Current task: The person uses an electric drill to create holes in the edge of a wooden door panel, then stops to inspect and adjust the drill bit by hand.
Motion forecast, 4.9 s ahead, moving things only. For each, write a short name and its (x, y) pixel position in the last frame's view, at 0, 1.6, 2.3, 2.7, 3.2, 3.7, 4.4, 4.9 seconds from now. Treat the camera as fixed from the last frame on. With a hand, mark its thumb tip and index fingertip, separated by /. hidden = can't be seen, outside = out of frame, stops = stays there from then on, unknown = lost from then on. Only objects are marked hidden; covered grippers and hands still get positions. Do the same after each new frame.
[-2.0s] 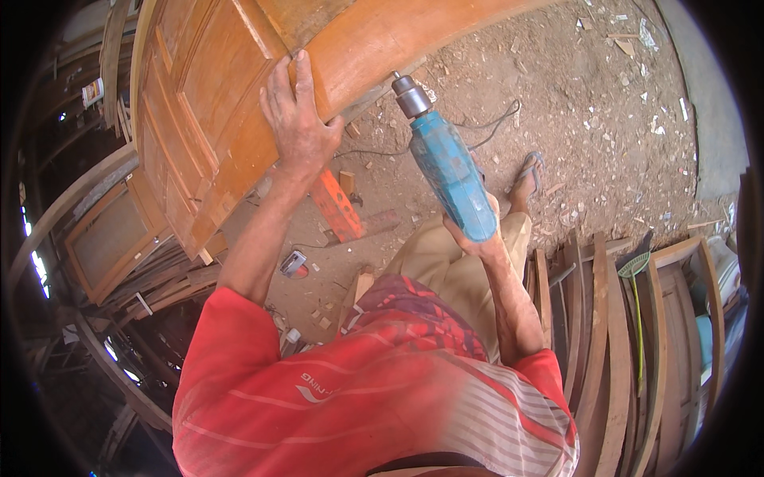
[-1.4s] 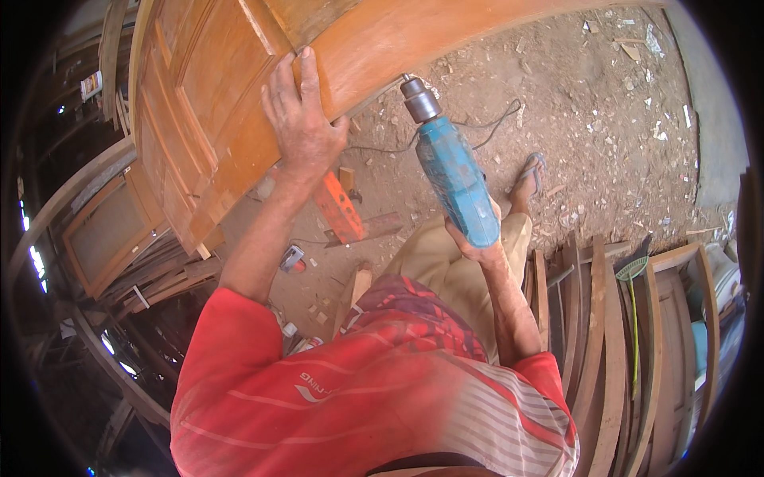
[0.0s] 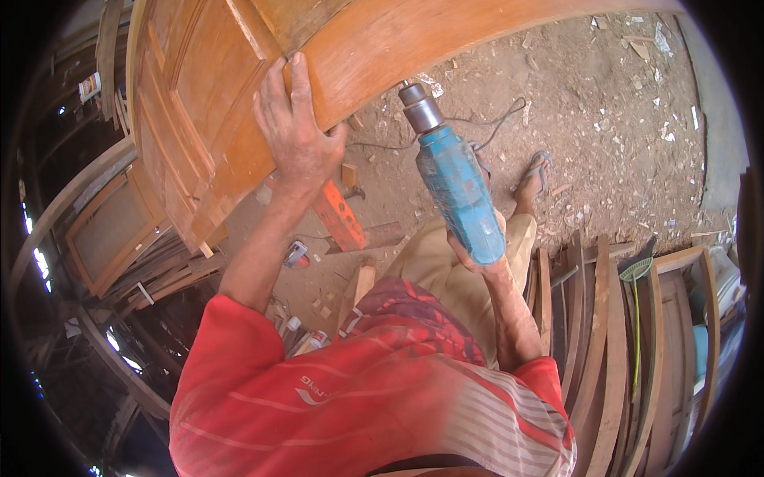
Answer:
blue electric drill: (457, 187) (453, 188) (453, 190) (450, 189) (447, 188) (450, 187) (444, 180) (444, 170)
right hand: (452, 225)/(448, 219) (447, 224)/(446, 212) (446, 222)/(444, 207) (442, 232)/(439, 217) (442, 228)/(434, 221) (435, 234)/(433, 215) (431, 231)/(430, 205) (431, 222)/(432, 203)

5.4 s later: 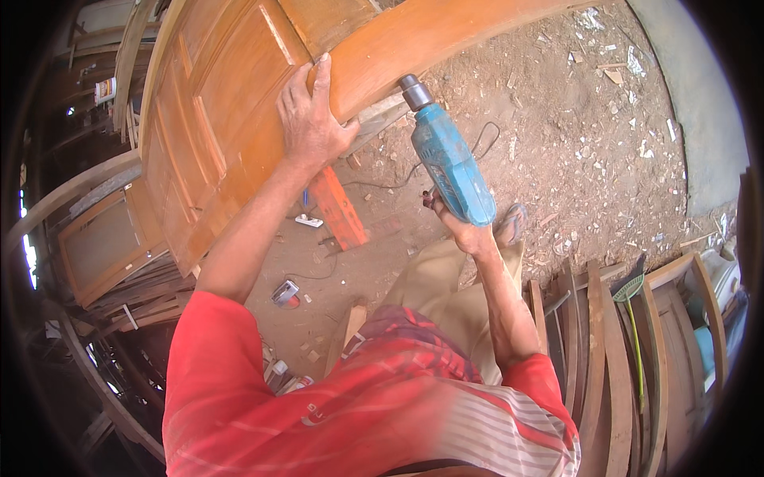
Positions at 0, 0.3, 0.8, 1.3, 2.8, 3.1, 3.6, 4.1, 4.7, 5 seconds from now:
blue electric drill: (450, 160) (451, 149) (448, 151) (448, 151) (457, 165) (466, 182) (449, 203) (436, 198) (417, 169) (419, 171)
right hand: (441, 206)/(438, 192) (444, 199)/(446, 185) (447, 196)/(446, 181) (442, 200)/(441, 183) (464, 212)/(467, 186) (473, 226)/(476, 200) (455, 250)/(458, 225) (441, 246)/(448, 209) (425, 210)/(429, 182) (421, 215)/(424, 194)

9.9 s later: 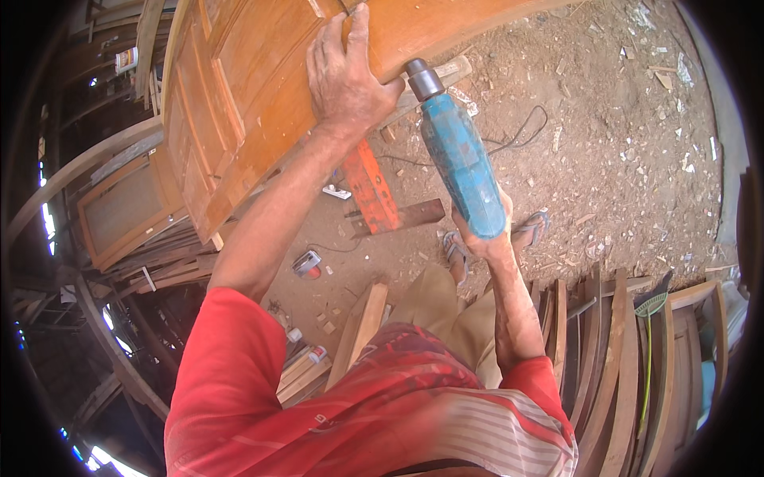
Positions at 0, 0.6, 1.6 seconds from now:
left hand: (410, 68)/(371, 7) (398, 65)/(359, 9) (398, 72)/(353, 11)

